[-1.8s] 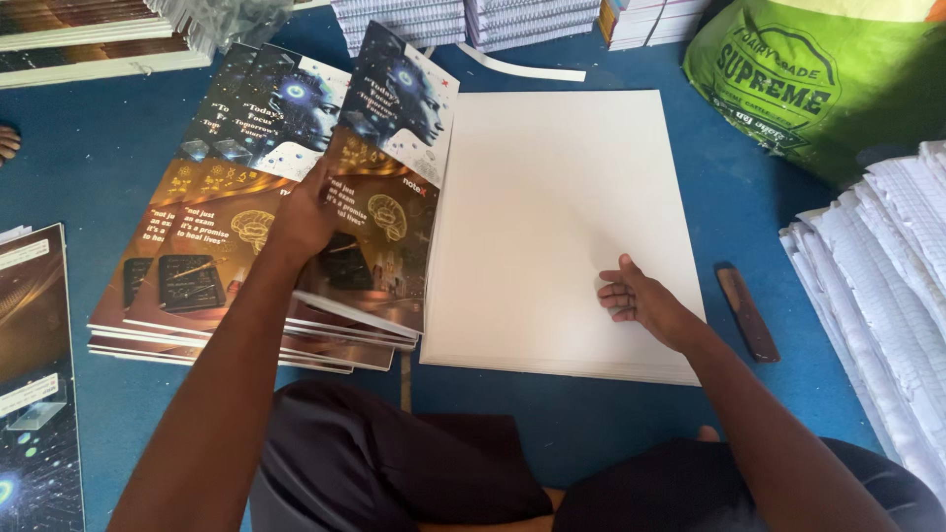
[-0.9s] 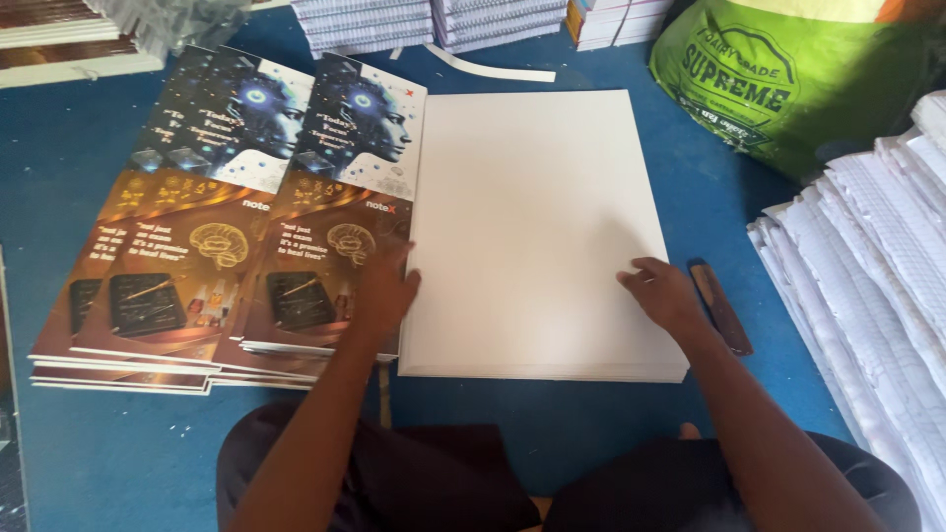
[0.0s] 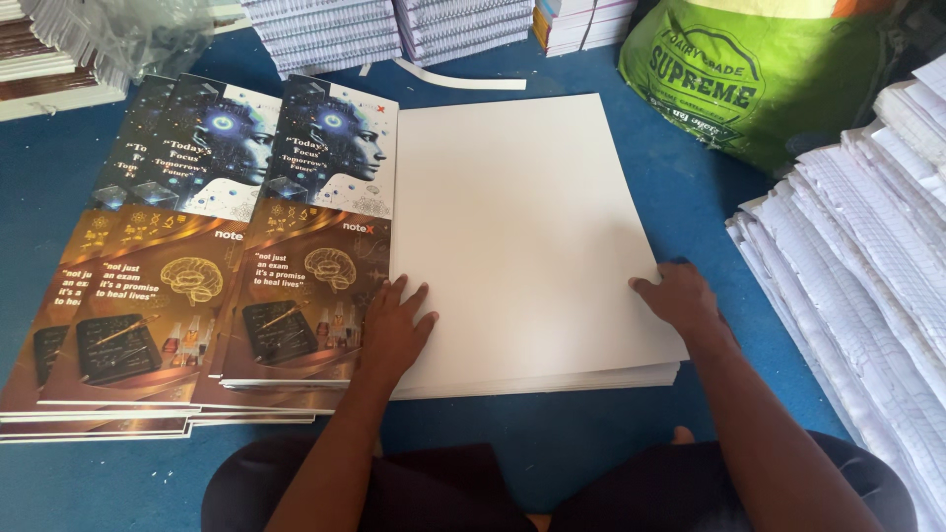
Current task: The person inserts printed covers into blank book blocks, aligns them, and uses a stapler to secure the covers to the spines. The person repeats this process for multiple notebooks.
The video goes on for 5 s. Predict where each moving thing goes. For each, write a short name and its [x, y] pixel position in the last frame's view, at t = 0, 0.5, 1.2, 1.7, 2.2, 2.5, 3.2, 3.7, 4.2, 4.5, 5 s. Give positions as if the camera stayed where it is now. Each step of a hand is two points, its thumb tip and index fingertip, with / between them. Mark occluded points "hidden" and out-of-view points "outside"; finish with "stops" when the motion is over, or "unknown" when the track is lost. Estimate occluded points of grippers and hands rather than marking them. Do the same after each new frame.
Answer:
printed notebook cover sheet: [517, 233] [525, 233] [535, 230] [538, 240] [554, 237] [548, 235] [533, 223] [509, 215] [501, 223] stops
left hand: [434, 316]/[423, 285] [434, 314]/[423, 284] [400, 289]/[384, 270] [421, 300]/[408, 268] [444, 296]/[434, 265] [446, 295]/[436, 263] [441, 298]/[433, 266] [441, 299]/[433, 268] [454, 270]/[436, 277] [463, 285]/[436, 279] [458, 284]/[440, 283]
right hand: [633, 283]/[660, 269] [641, 269]/[658, 248] [662, 259]/[668, 233] [663, 253]/[667, 245] [659, 220]/[659, 231] [615, 230]/[608, 228] [529, 253]/[539, 196] [495, 274]/[522, 196] [483, 286]/[505, 210] [490, 255]/[504, 211] [501, 245]/[519, 200]

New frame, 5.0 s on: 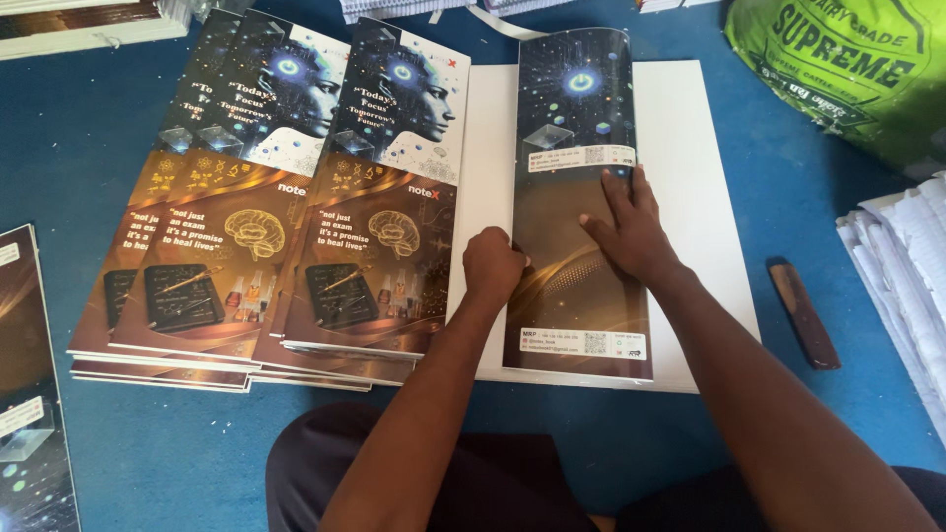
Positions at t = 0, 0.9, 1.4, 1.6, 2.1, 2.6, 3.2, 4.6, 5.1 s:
brown wooden creasing block: [803, 315] [803, 315] [803, 315] [803, 315] [803, 315] [803, 315] [803, 315] [803, 318] [788, 262]
left hand: [527, 260]/[508, 257] [514, 257]/[508, 253] [510, 252]/[507, 248] [512, 250]/[511, 223] [550, 255]/[530, 231] [544, 266]/[542, 210] [545, 264]/[540, 213] [547, 269]/[547, 200] [546, 268]/[546, 200]
right hand: [583, 223]/[606, 174] [577, 228]/[602, 179] [576, 230]/[601, 181] [576, 229]/[602, 182] [576, 229]/[598, 184] [573, 232]/[596, 189] [558, 253]/[597, 194] [802, 329]/[821, 309] [783, 279]/[801, 271]

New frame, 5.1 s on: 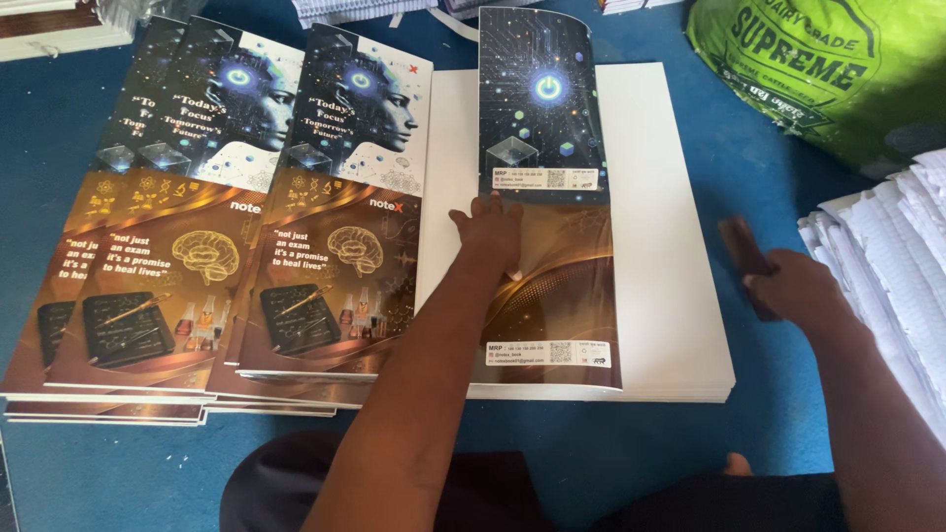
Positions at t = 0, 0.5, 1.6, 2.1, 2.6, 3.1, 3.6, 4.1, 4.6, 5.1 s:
brown wooden creasing block: [751, 266] [618, 238] [603, 158] [609, 125] [604, 89] [600, 71] [603, 93] [604, 151] [599, 214] [608, 259]
right hand: [748, 281]/[765, 272] [635, 250]/[615, 217] [622, 182]/[610, 147] [622, 150]/[620, 118] [620, 118]/[618, 86] [615, 95]/[614, 66] [618, 118]/[616, 88] [618, 173]/[608, 140] [616, 235]/[602, 201] [624, 277]/[609, 245]

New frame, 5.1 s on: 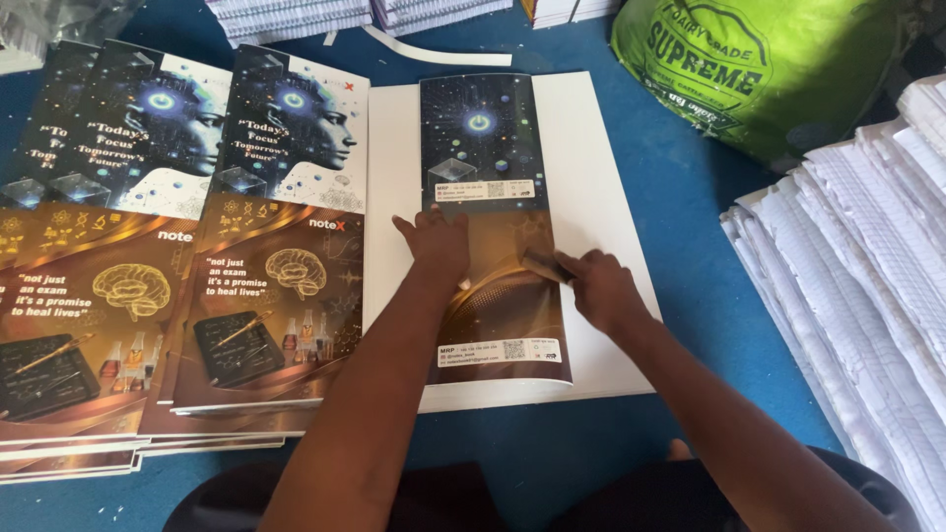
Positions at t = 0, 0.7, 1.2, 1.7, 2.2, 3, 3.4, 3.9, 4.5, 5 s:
printed notebook cover sheet: [489, 222] [492, 225] [491, 221] [493, 219] [490, 216] [488, 213] [487, 214] [478, 223] [466, 215] [400, 193]
brown wooden creasing block: [553, 267] [567, 336] [567, 347] [571, 362] [576, 362] [680, 271] [685, 278] stops
left hand: [465, 283]/[458, 220] [466, 286]/[458, 220] [465, 286]/[458, 220] [463, 285]/[459, 221] [461, 285]/[458, 217] [457, 280]/[452, 229] [486, 287]/[470, 256] [572, 329]/[516, 262] [525, 296]/[499, 240] [400, 268]/[378, 210]
right hand: [572, 282]/[556, 252] [588, 347]/[559, 322] [592, 356]/[561, 336] [591, 367]/[556, 350] [598, 359]/[569, 346] [689, 276]/[692, 255] [584, 274]/[584, 269] [577, 257]/[556, 272] [574, 269]/[554, 285] [570, 268]/[552, 284]

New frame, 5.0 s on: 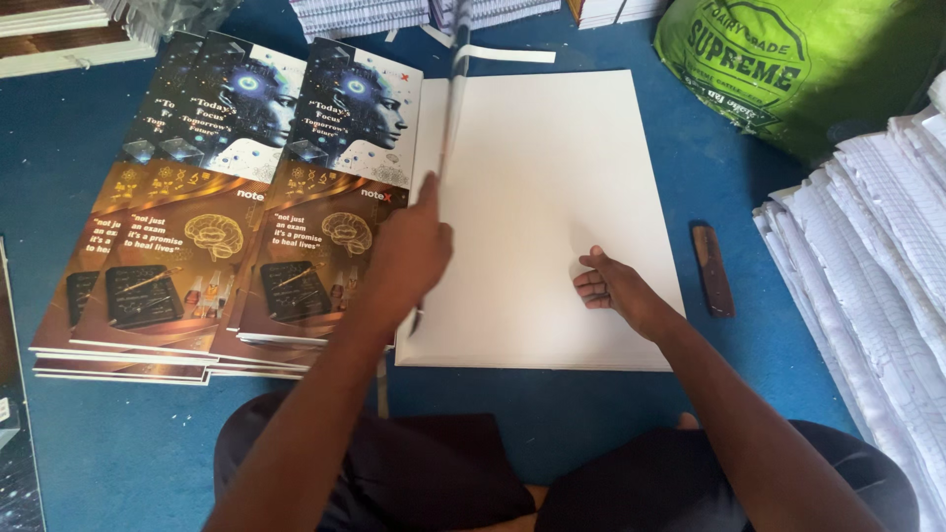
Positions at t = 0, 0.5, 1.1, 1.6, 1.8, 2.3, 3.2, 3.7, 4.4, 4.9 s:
printed notebook cover sheet: [443, 163] [363, 175] [338, 192] [343, 193] [343, 192] [337, 186] [206, 185] [191, 187] [174, 179] [203, 180]
pile of folded notebook covers: [180, 201] [180, 201] [180, 201] [180, 201] [180, 201] [180, 201] [180, 201] [99, 280] [63, 267] [78, 255]
left hand: [438, 229]/[424, 177] [309, 224]/[303, 168] [276, 250]/[258, 233] [306, 254]/[262, 242] [304, 255]/[258, 242] [299, 248]/[252, 228] [168, 252]/[137, 201] [218, 236]/[163, 206] [210, 223]/[141, 186] [320, 233]/[306, 212]
right hand: [596, 245]/[579, 264] [599, 247]/[583, 266] [596, 248]/[581, 266] [592, 249]/[580, 266] [591, 249]/[580, 267] [589, 252]/[579, 267] [593, 262]/[583, 266] [594, 264]/[584, 271] [588, 267]/[584, 273] [586, 272]/[592, 266]

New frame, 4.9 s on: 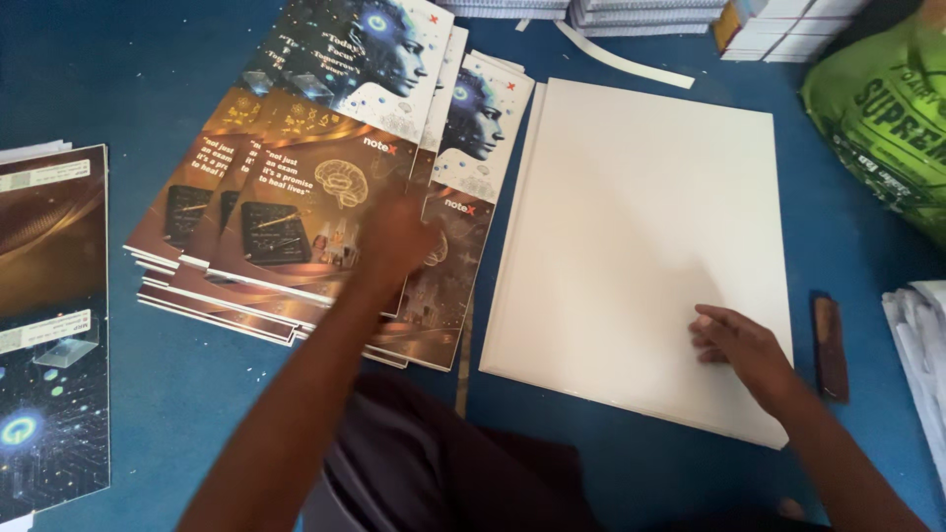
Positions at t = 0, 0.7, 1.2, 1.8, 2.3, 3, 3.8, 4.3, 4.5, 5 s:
printed notebook cover sheet: [647, 251] [653, 254] [672, 250] [680, 247] [711, 253] [694, 254] [660, 214] [648, 219] [650, 225] [652, 230]
left hand: [438, 220]/[426, 194] [538, 312]/[522, 274] [537, 299]/[513, 263] [534, 264]/[524, 245] [562, 280]/[556, 257] [567, 286]/[567, 259] [594, 262]/[580, 283] [589, 273]/[572, 283] [593, 275]/[570, 267] [589, 282]/[571, 274]
right hand: [703, 319]/[700, 312] [760, 330]/[796, 341] [812, 325]/[827, 324] [837, 323]/[843, 313] [874, 300]/[870, 277] [742, 293]/[731, 247] [632, 307]/[631, 267] [655, 255]/[682, 201] [647, 262]/[680, 205] [640, 264]/[673, 212]

